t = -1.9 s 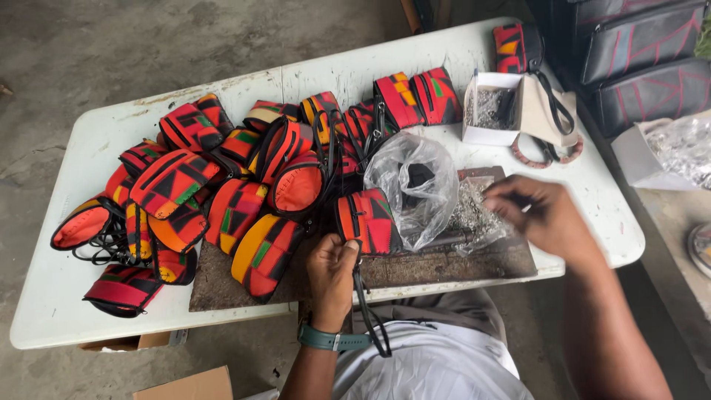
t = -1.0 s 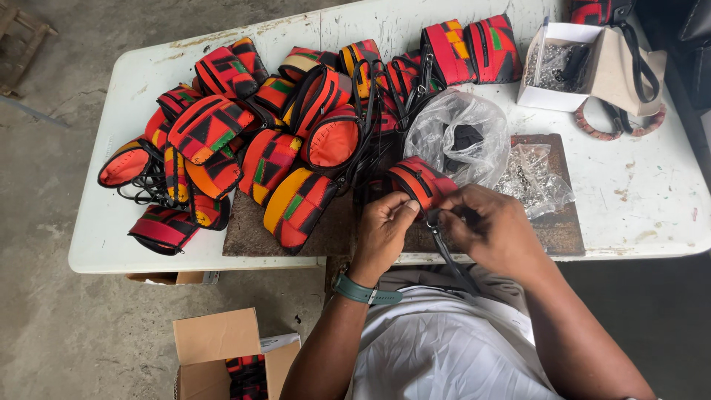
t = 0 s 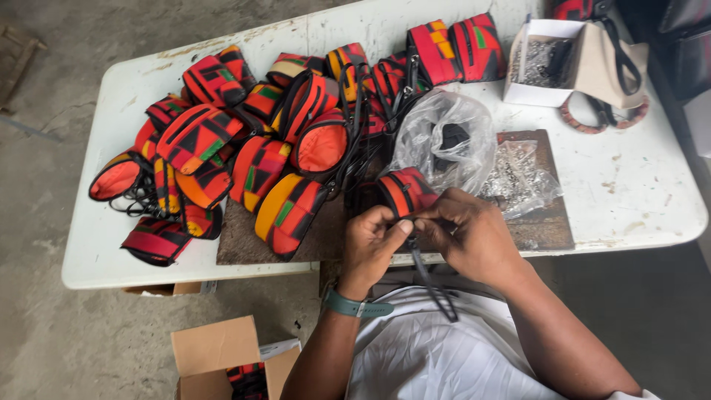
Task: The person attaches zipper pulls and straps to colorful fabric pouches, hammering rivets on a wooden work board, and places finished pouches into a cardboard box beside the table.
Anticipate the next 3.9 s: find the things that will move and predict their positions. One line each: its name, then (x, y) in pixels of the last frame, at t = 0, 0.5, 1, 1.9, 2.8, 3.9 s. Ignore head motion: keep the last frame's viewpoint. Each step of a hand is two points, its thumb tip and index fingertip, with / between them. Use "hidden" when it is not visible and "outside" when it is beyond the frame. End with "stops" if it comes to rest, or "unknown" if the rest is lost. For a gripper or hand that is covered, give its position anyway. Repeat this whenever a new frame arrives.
red patterned pouch with yellow band and black wrist strap: (407, 193) (402, 207) (402, 196) (410, 166) (403, 148) (382, 176)
small white cardboard box of rivets: (545, 64) (545, 64) (547, 62) (543, 85) stops
left hand: (408, 223)/(406, 222) (391, 225)/(389, 227) (389, 211)/(385, 215) (391, 175)/(398, 170) (404, 177)/(400, 183) (421, 213)/(412, 219)
right hand: (424, 227)/(425, 220) (608, 149)/(618, 150) (541, 104)/(538, 76) (539, 86)/(537, 86) (451, 183)/(448, 179) (431, 209)/(423, 171)

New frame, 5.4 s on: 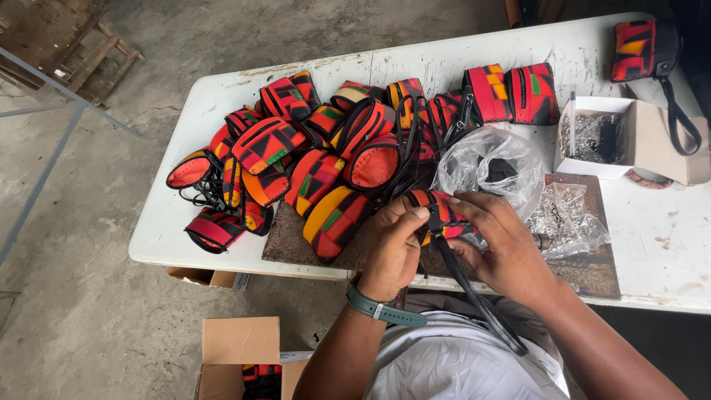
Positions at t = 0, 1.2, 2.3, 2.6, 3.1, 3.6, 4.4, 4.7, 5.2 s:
red patterned pouch with yellow band and black wrist strap: (435, 214) (446, 218) (446, 243) (441, 243) (469, 217) (466, 217) (472, 212) (471, 200) (464, 200)
left hand: (422, 209)/(432, 203) (443, 212)/(449, 197) (440, 231)/(439, 230) (431, 233)/(429, 237) (450, 208)/(451, 209) (451, 206)/(446, 211) (454, 210)/(453, 207) (459, 218)/(459, 211) (474, 223)/(468, 213)
right hand: (451, 246)/(453, 202) (458, 171)/(458, 163) (450, 240)/(448, 219) (536, 208)/(539, 178) (589, 135)/(588, 133) (589, 137)/(587, 138) (536, 210)/(540, 211) (477, 220)/(501, 201) (485, 223)/(517, 212)

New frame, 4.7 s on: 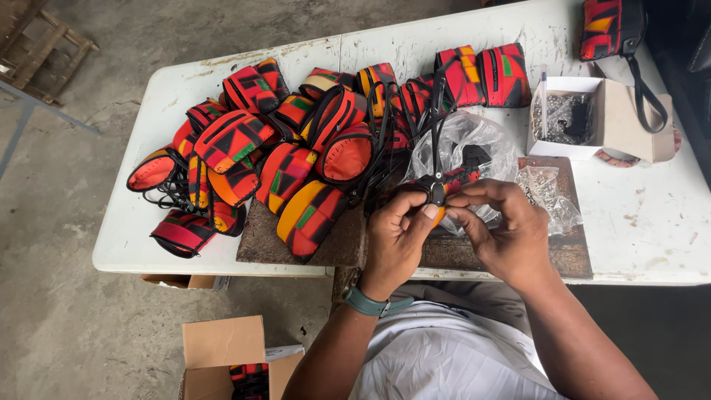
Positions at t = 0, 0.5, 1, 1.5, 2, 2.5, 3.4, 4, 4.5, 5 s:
red patterned pouch with yellow band and black wrist strap: (444, 189) (437, 190) (438, 209) (437, 241) (449, 310) (415, 313) (384, 329) (371, 308) (375, 313) (380, 308)
metal claw hammer: (444, 233) (444, 233) (444, 233) (444, 233) (444, 233) (444, 233) (444, 233) (444, 233) (444, 233) (426, 220)
small metal rivet punch: hidden hidden hidden hidden hidden hidden hidden (345, 277) (365, 283) (370, 285)
left hand: (434, 209)/(434, 201) (447, 214)/(442, 203) (462, 235)/(458, 226) (429, 227)/(435, 227) (433, 283)/(423, 287) (400, 250)/(395, 256) (380, 220)/(373, 205) (357, 284)/(355, 277) (372, 292)/(371, 280) (374, 294)/(372, 281)
right hand: (451, 210)/(474, 189) (459, 212)/(490, 200) (471, 228)/(486, 191) (459, 234)/(470, 200) (479, 344)/(463, 293) (447, 334)/(437, 301) (410, 352)/(410, 332) (398, 333)/(391, 314) (406, 328)/(396, 307) (436, 235)/(431, 212)

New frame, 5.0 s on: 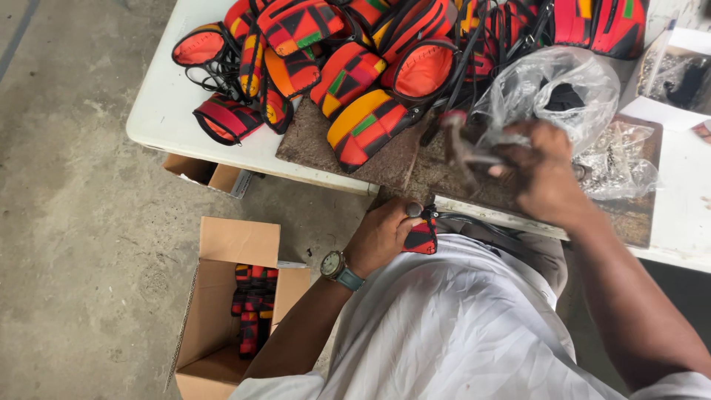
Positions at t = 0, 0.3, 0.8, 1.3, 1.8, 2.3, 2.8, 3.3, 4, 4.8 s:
red patterned pouch with yellow band and black wrist strap: (418, 233) (419, 236) (421, 232) (421, 232) (421, 235) (413, 235) (415, 234) (406, 237) (398, 228) (406, 231)
metal claw hammer: (489, 158) (635, 58) (513, 161) (487, 174) (503, 156) (513, 157) (522, 158) stops
small metal rivet punch: (413, 210) (413, 211) (421, 206) (420, 207) (417, 209) (414, 211) (405, 206) (397, 212) (290, 216) (381, 207)
left hand: (415, 220)/(417, 206) (415, 221)/(418, 208) (423, 216)/(422, 196) (424, 222)/(422, 206) (423, 218)/(418, 205) (417, 216)/(417, 204) (417, 218)/(418, 209) (406, 225)/(408, 210) (299, 223)/(299, 212) (393, 217)/(392, 207)
right hand: (494, 176)/(495, 152) (625, 103)/(607, 74) (524, 189)/(545, 179) (509, 197)/(510, 180) (505, 189)/(506, 155) (465, 157)/(449, 145) (456, 265)/(479, 225) (425, 264)/(437, 233) (413, 250)/(413, 224) (417, 251)/(410, 225)

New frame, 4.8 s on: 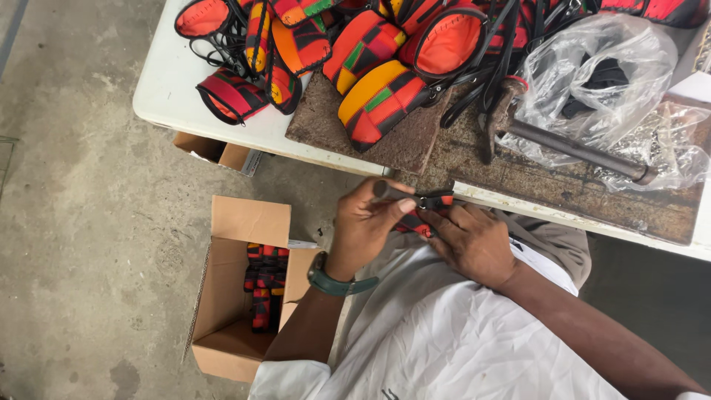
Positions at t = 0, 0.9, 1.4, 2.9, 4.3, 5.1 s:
red patterned pouch with yellow band and black wrist strap: (420, 218) (435, 221) (435, 218) (436, 212) (634, 57) (682, 175)
metal claw hammer: (553, 141) (536, 140) (575, 105) (574, 155) stops
small metal rivet punch: (394, 193) (433, 195) (437, 192) (414, 180) hidden hidden
left hand: (407, 205)/(405, 194) (436, 205)/(437, 196) (438, 206)/(440, 195) (421, 188)/(416, 175) (556, 71)/(553, 40) (573, 230)/(618, 221)
right hand: (431, 239)/(425, 212) (532, 152)/(553, 136) (550, 141)/(567, 124) (481, 238)/(470, 226) (602, 155)/outside outside

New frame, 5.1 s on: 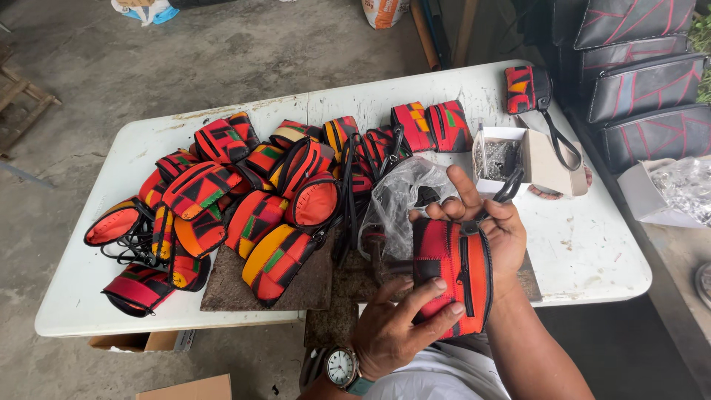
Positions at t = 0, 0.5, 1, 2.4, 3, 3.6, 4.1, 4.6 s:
red patterned pouch with yellow band and black wrist strap: (451, 276) (359, 200) (391, 169) (500, 89) stops
red patterned zip pouch with green patch: (449, 127) (449, 127) (449, 127) (449, 127) (445, 125) (406, 124) (382, 241) (369, 242)
left hand: (441, 324)/(459, 308) (340, 212)/(320, 190) (375, 172)/(357, 146) (411, 225)/(405, 204) (395, 238)/(385, 217) (365, 215)/(328, 170) (375, 247)/(362, 229) (362, 259)/(367, 205)
right hand: (492, 206)/(451, 174) (449, 274)/(416, 280) unknown

